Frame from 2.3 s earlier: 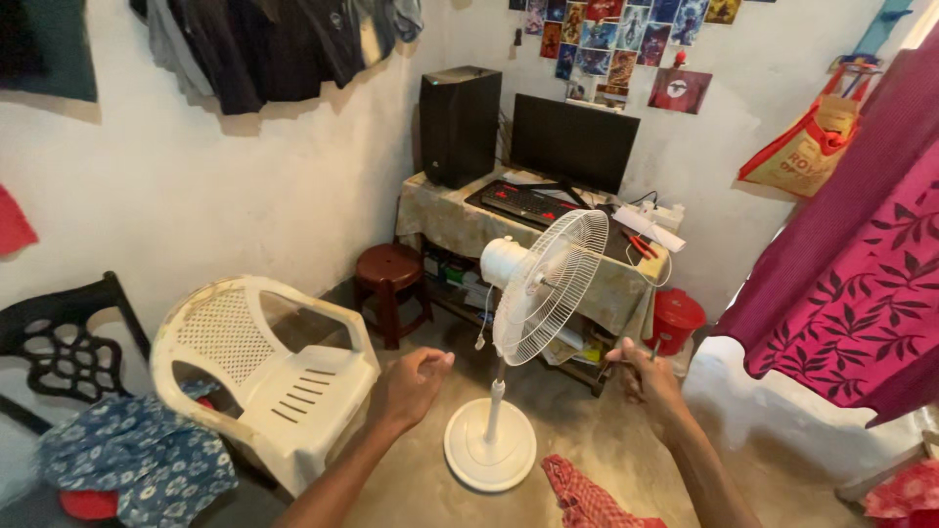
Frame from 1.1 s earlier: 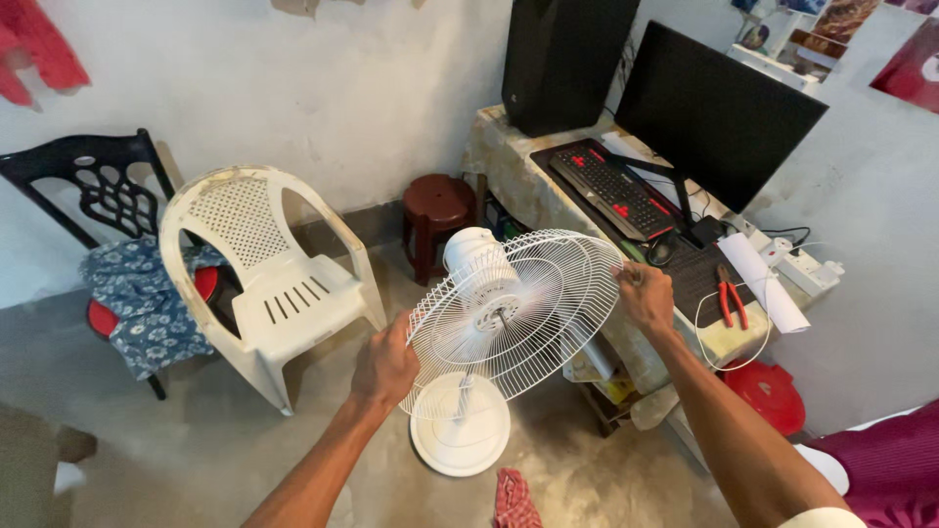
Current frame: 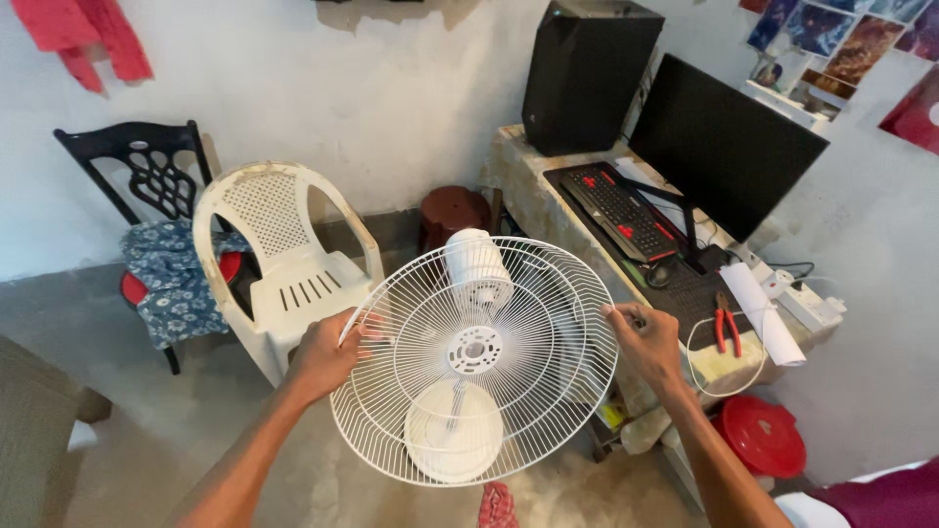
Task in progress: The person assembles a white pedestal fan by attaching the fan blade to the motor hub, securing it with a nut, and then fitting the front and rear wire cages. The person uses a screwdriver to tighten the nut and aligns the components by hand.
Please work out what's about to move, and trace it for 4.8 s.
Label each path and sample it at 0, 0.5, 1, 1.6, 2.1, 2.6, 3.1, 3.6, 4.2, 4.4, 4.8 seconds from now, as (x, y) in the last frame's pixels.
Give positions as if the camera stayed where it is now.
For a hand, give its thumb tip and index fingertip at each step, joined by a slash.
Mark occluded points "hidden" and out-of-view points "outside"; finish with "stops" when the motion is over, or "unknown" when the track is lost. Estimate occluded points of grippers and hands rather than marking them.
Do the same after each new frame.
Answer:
white wire rear fan cage: (474, 356) (326, 359) outside outside outside outside outside outside hidden hidden hidden
small green-handled screwdriver: (634, 318) (530, 286) (283, 308) outside outside hidden hidden hidden (148, 367) (244, 441) (430, 473)
left hand: (360, 327)/(377, 319) (150, 362)/(180, 346) outside outside outside outside outside outside outside (75, 356)/(113, 345) (276, 370)/(301, 357)
right hand: (606, 309)/(610, 306) (504, 285)/(499, 285) (250, 305)/(265, 317) outside outside outside outside outside (137, 368)/(157, 345) (231, 429)/(255, 407) (423, 469)/(435, 452)

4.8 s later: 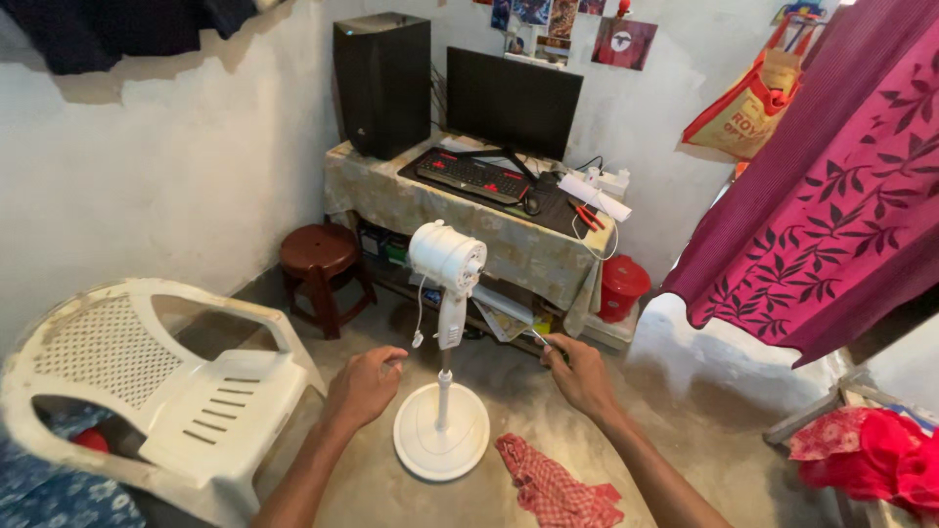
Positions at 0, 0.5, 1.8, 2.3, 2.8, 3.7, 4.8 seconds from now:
small green-handled screwdriver: (552, 348) (564, 289) (465, 221) (446, 212) (443, 209) (434, 222) (432, 216)
left hand: (396, 371)/(400, 355) (449, 268)/(434, 236) (419, 214)/(386, 188) (414, 203)/(381, 187) (408, 196)/(391, 178) (407, 195)/(406, 187) (405, 195)/(403, 189)
right hand: (548, 346)/(542, 338) (558, 285)/(553, 288) (466, 223)/(459, 222) (452, 212)/(445, 210) (443, 211)/(435, 209) (438, 220)/(434, 228) (435, 213)/(430, 220)

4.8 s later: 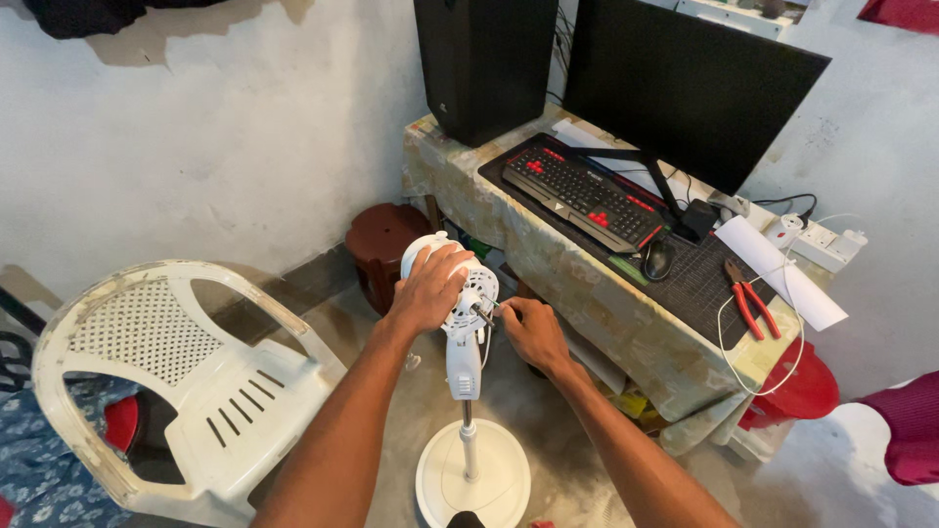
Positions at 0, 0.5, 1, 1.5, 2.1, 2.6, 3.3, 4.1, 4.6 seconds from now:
left hand: (461, 274)/(466, 254) (463, 275)/(468, 255) (463, 275)/(468, 255) (462, 277)/(469, 258) (463, 278)/(470, 259) (466, 281)/(475, 259) (494, 305)/(503, 309) (499, 322)/(502, 314) (478, 263)/(485, 277)
right hand: (506, 308)/(499, 310) (504, 305)/(498, 309) (504, 305)/(500, 309) (500, 306)/(497, 311) (496, 311)/(497, 307) (502, 309)/(503, 302) (513, 320)/(516, 305) (521, 308)/(520, 322) (519, 321)/(518, 328)

